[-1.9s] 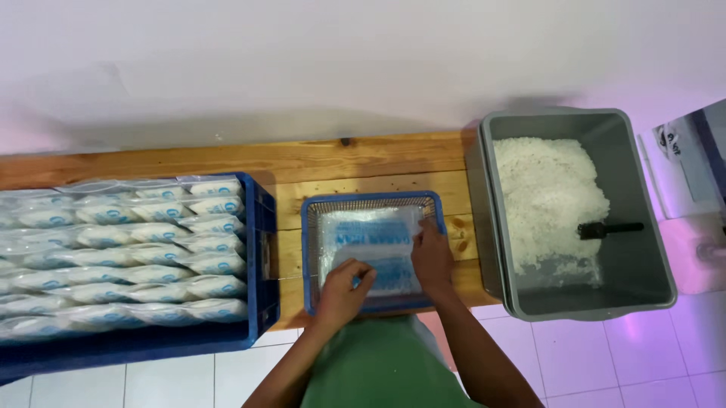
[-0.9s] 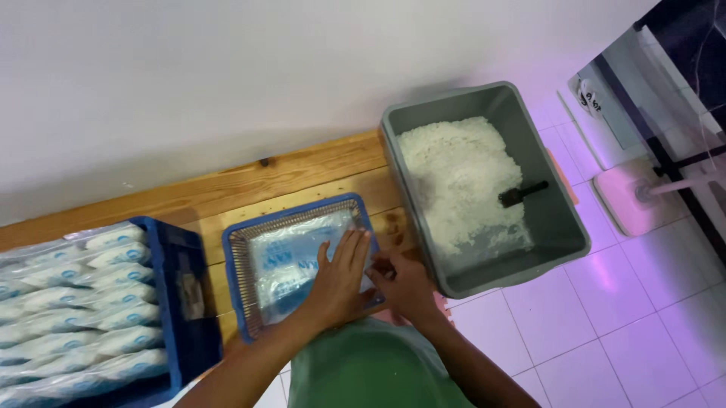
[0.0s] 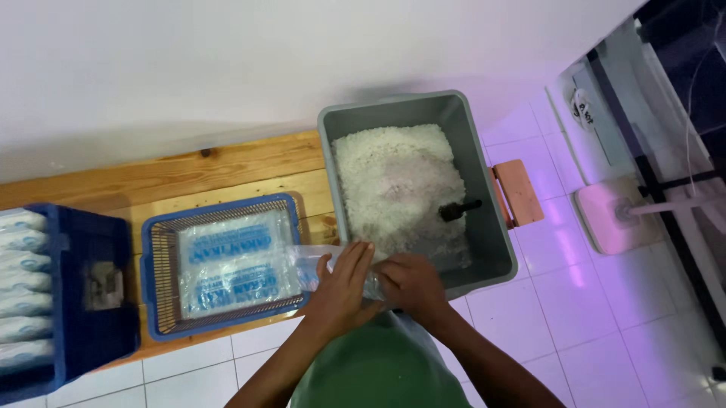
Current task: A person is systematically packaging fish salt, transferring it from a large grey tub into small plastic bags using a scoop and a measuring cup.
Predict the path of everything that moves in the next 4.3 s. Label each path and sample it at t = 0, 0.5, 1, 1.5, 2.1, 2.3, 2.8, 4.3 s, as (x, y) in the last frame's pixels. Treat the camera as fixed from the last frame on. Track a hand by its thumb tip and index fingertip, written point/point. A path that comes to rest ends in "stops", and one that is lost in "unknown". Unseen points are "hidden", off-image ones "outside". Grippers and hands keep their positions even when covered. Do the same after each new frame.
clear plastic bag with blue print: (335, 272) (377, 259) (418, 258) (404, 266) (387, 253) (380, 255) (372, 262) (397, 241)
small black scoop: (457, 210) (457, 210) (457, 210) (457, 210) (456, 211) (461, 220) (395, 267) (452, 213)
left hand: (380, 302)/(371, 249) (426, 299)/(426, 236) (457, 273)/(421, 223) (455, 277)/(425, 235) (424, 278)/(376, 223) (410, 278)/(372, 225) (406, 281)/(376, 233) (424, 254)/(395, 218)
right hand: (380, 273)/(374, 268) (416, 273)/(415, 257) (477, 232)/(474, 219) (421, 262)/(410, 239) (467, 210)/(467, 205) (472, 218)/(478, 221) (409, 266)/(412, 270) (482, 214)/(482, 203)

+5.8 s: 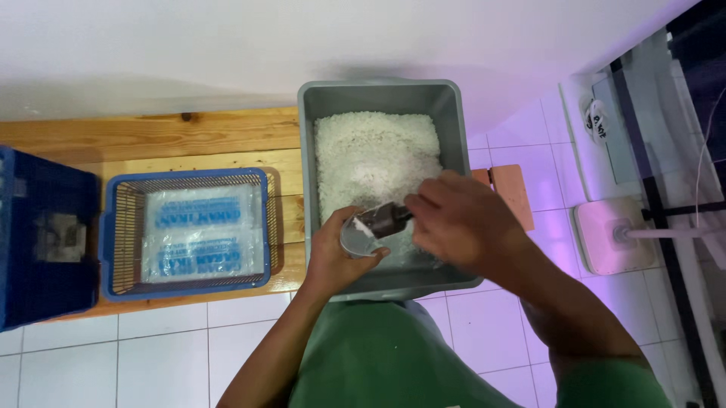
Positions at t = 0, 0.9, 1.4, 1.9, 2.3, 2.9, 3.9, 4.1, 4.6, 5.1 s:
clear plastic bag with blue print: (360, 237) (342, 251) (339, 248) (358, 245) (357, 242) (342, 254) (364, 247) (361, 247) (349, 248) (347, 252)
small black scoop: (390, 219) (412, 249) (381, 233) (422, 211) (372, 232) (403, 248) (410, 223) (381, 238) (415, 226) (413, 221)
left hand: (385, 250)/(361, 207) (374, 261)/(347, 224) (366, 258)/(342, 222) (381, 258)/(358, 219) (383, 253)/(358, 212) (375, 259)/(343, 235) (387, 256)/(361, 226) (384, 254)/(359, 224) (378, 259)/(350, 226) (373, 262)/(351, 231)
right hand: (414, 227)/(419, 212) (426, 254)/(433, 256) (393, 239)/(396, 235) (448, 213)/(450, 201) (394, 233)/(411, 242) (417, 255)/(426, 254) (435, 225)/(440, 213) (406, 238)/(418, 246) (434, 235)/(441, 229) (361, 247)/(369, 241)

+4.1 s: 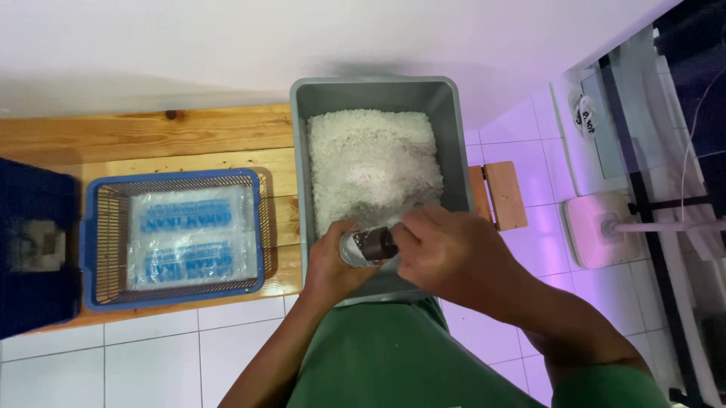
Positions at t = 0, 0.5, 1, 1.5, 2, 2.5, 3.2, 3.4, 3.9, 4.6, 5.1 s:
clear plastic bag with blue print: (357, 249) (345, 251) (343, 255) (354, 253) (361, 247) (352, 252) (345, 256) (351, 256) (365, 252) (358, 265) (350, 260)
small black scoop: (380, 243) (412, 227) (411, 221) (409, 215) (383, 238) (425, 246) (391, 231) (408, 228) (396, 241) (410, 243) (376, 230)
left hand: (382, 257)/(355, 225) (375, 261)/(345, 228) (370, 265)/(346, 233) (381, 264)/(353, 231) (387, 258)/(358, 222) (384, 261)/(350, 226) (376, 268)/(346, 234) (380, 267)/(351, 233) (390, 265)/(365, 228) (388, 271)/(361, 245) (380, 271)/(352, 241)
right hand: (407, 241)/(420, 250) (432, 236)/(439, 229) (355, 247)/(364, 241) (434, 220)/(432, 206) (409, 246)/(417, 238) (439, 252)/(446, 257) (407, 235)/(406, 227) (428, 233)/(426, 225) (417, 248)/(434, 241) (425, 250)/(430, 248) (392, 236)/(393, 229)

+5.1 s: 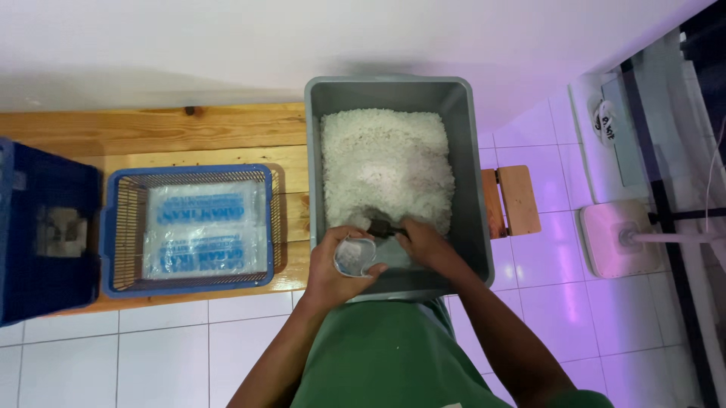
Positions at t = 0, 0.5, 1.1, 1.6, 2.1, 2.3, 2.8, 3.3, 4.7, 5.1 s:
clear plastic bag with blue print: (355, 256) (374, 250) (368, 249) (348, 254) (354, 257) (365, 254) (370, 252) (358, 250) (366, 253) (369, 254)
small black scoop: (383, 229) (437, 220) (420, 219) (375, 235) (401, 223) (431, 212) (394, 247) (441, 233) (432, 220) (391, 249)
left hand: (384, 268)/(358, 237) (398, 259)/(373, 224) (390, 260)/(365, 223) (384, 265)/(355, 234) (384, 268)/(358, 233) (390, 263)/(364, 229) (396, 261)/(373, 225) (388, 260)/(359, 228) (391, 266)/(365, 229) (390, 262)/(369, 227)
right hand: (399, 235)/(400, 229) (470, 226)/(467, 211) (445, 226)/(453, 215) (385, 244)/(391, 243) (421, 224)/(419, 217) (458, 216)/(457, 200) (421, 256)/(437, 256) (454, 240)/(467, 245) (460, 226)/(463, 214) (409, 257)/(438, 261)

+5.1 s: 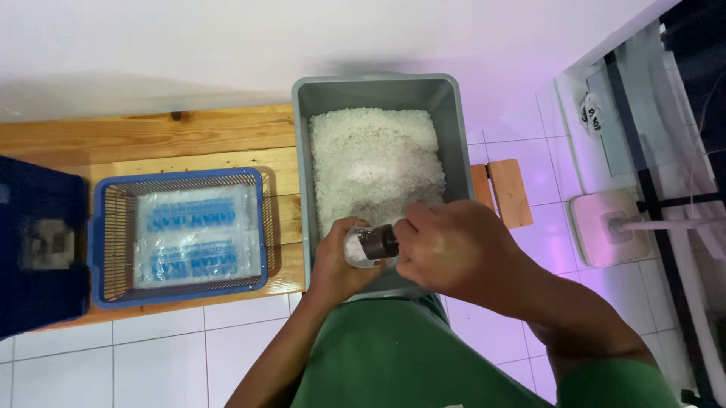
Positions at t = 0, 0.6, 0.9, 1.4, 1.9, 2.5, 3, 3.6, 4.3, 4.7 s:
clear plastic bag with blue print: (361, 248) (348, 251) (345, 253) (358, 253) (363, 252) (349, 251) (350, 255) (367, 252) (354, 254) (350, 256)
small black scoop: (381, 241) (416, 243) (365, 228) (419, 214) (386, 245) (406, 248) (367, 230) (418, 229) (416, 227) (363, 226)
left hand: (382, 256)/(359, 221) (375, 260)/(349, 228) (372, 258)/(346, 232) (382, 262)/(357, 229) (389, 259)/(364, 224) (376, 262)/(347, 229) (375, 264)/(349, 235) (390, 263)/(365, 226) (381, 264)/(351, 232) (377, 264)/(349, 234)
right hand: (400, 248)/(428, 251) (428, 245)/(436, 246) (378, 234)/(381, 232) (445, 214)/(445, 201) (404, 252)/(430, 247) (419, 248)/(429, 252) (378, 235)/(379, 234) (443, 229)/(453, 220) (435, 230)/(448, 230) (374, 234)/(380, 234)

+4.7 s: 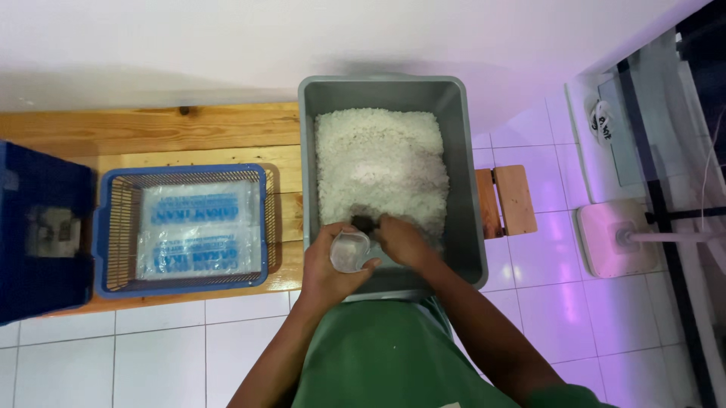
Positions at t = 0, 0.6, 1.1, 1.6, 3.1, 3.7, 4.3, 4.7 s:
clear plastic bag with blue print: (349, 252) (360, 250) (364, 250) (355, 251) (364, 252) (358, 253) (355, 259) (368, 254)
small black scoop: (365, 223) (428, 214) (388, 241) (426, 234) (387, 246) (404, 243) (385, 229) (428, 229)
left hand: (377, 261)/(349, 229) (386, 261)/(361, 228) (388, 258)/(366, 223) (380, 260)/(357, 229) (391, 262)/(368, 230) (380, 262)/(357, 231) (377, 268)/(354, 238) (386, 262)/(363, 231)
right hand: (376, 231)/(382, 232) (453, 216)/(453, 202) (408, 244)/(430, 246) (439, 234)/(451, 232) (408, 251)/(430, 250) (419, 240)/(423, 241) (404, 226)/(403, 220) (455, 230)/(461, 221)

